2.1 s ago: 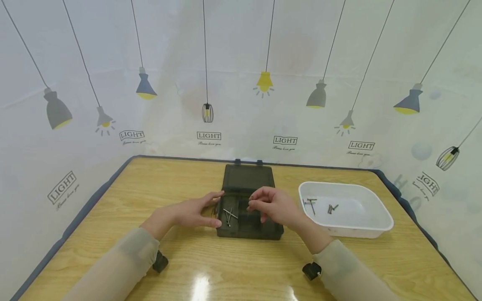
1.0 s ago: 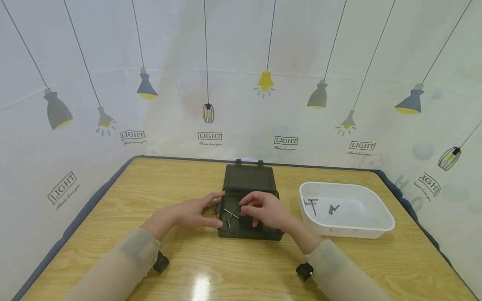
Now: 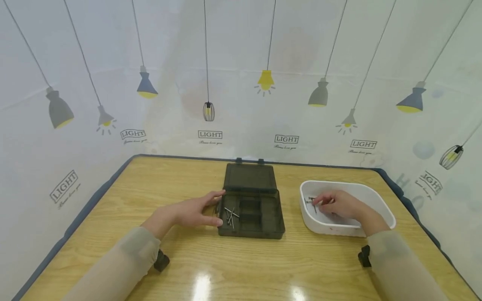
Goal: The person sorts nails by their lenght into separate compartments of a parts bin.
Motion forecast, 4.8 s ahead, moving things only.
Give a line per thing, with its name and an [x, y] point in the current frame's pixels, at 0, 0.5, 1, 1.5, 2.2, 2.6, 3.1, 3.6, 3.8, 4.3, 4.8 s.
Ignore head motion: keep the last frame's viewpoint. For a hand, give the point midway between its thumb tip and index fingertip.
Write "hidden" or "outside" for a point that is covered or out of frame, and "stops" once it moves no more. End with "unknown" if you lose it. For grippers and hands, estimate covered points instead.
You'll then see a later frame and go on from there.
long silver nail: [316, 208] [317, 209] [317, 210] [317, 206] [311, 195] [308, 189] [274, 188] [246, 202] [241, 205] [238, 208] [230, 218]
right hand: [313, 204] [314, 206] [316, 206] [316, 203] [315, 190] [305, 186] [274, 187] [247, 197] [242, 198] stops

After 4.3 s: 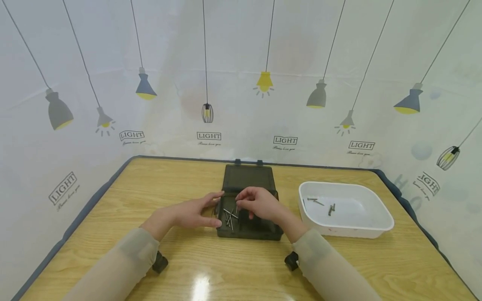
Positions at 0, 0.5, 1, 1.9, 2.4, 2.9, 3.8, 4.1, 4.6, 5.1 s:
long silver nail: [236, 209] [229, 219] [229, 219] hidden hidden hidden hidden hidden hidden hidden
long silver nail: [304, 203] [304, 203] hidden hidden [308, 209] [310, 208] [304, 190] [286, 190] [260, 188] [241, 207]
right hand: [238, 200] [239, 198] [279, 187] [305, 205] [305, 207] [307, 208] [300, 191] [285, 191] [259, 188] [243, 197]

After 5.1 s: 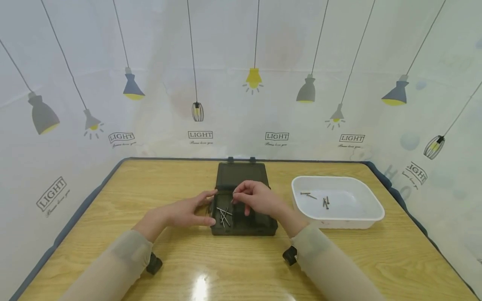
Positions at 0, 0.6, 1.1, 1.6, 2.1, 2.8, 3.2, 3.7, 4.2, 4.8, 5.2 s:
long silver nail: [233, 204] [229, 207] [224, 214] [224, 214] hidden hidden hidden hidden hidden hidden hidden
short dark nail: [325, 203] [325, 203] [325, 203] [325, 203] [325, 203] [325, 203] [331, 200] [331, 201] [331, 200] [326, 190] [305, 193]
right hand: [235, 194] [231, 199] [231, 199] [273, 188] [318, 190] [321, 202] [322, 203] [323, 203] [322, 202] [320, 188] [304, 190]

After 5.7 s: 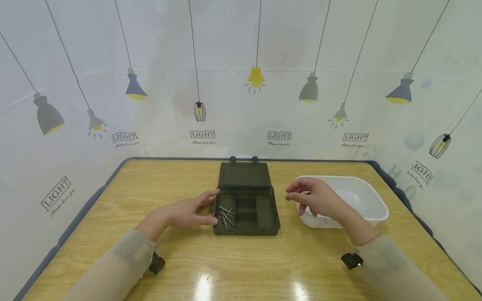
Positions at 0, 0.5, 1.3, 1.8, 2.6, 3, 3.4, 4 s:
short dark nail: [288, 198] [272, 205] [263, 211] stops
right hand: [286, 193] [272, 199] [272, 194] [304, 184] [321, 198] [321, 200] stops

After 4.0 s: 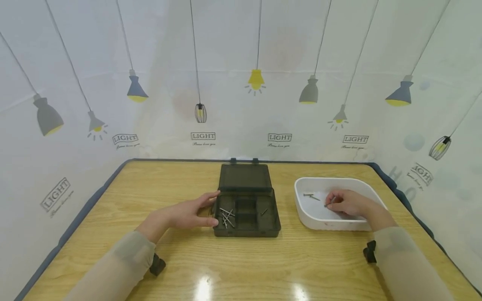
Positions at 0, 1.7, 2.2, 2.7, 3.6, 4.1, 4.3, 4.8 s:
short dark nail: [328, 204] [288, 188] [272, 195] [266, 199] [271, 209] [273, 214] stops
right hand: [324, 204] [285, 187] [271, 193] [265, 197] [267, 195] [297, 184] [312, 184] [337, 189]

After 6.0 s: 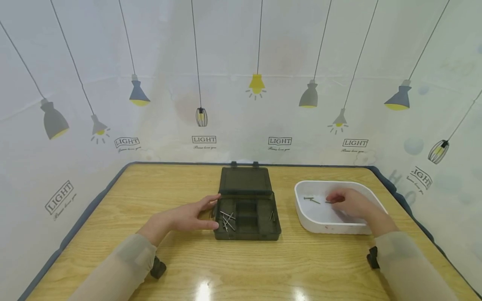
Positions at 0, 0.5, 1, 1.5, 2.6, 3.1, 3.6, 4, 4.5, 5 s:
short dark nail: [330, 201] [328, 203] [328, 203] [329, 199] [298, 191] [283, 196] [272, 200] [267, 205] [264, 225] [264, 225]
right hand: [326, 202] [326, 203] [326, 203] [326, 198] [296, 188] [281, 193] [272, 197] [267, 201] [274, 197] [301, 189]

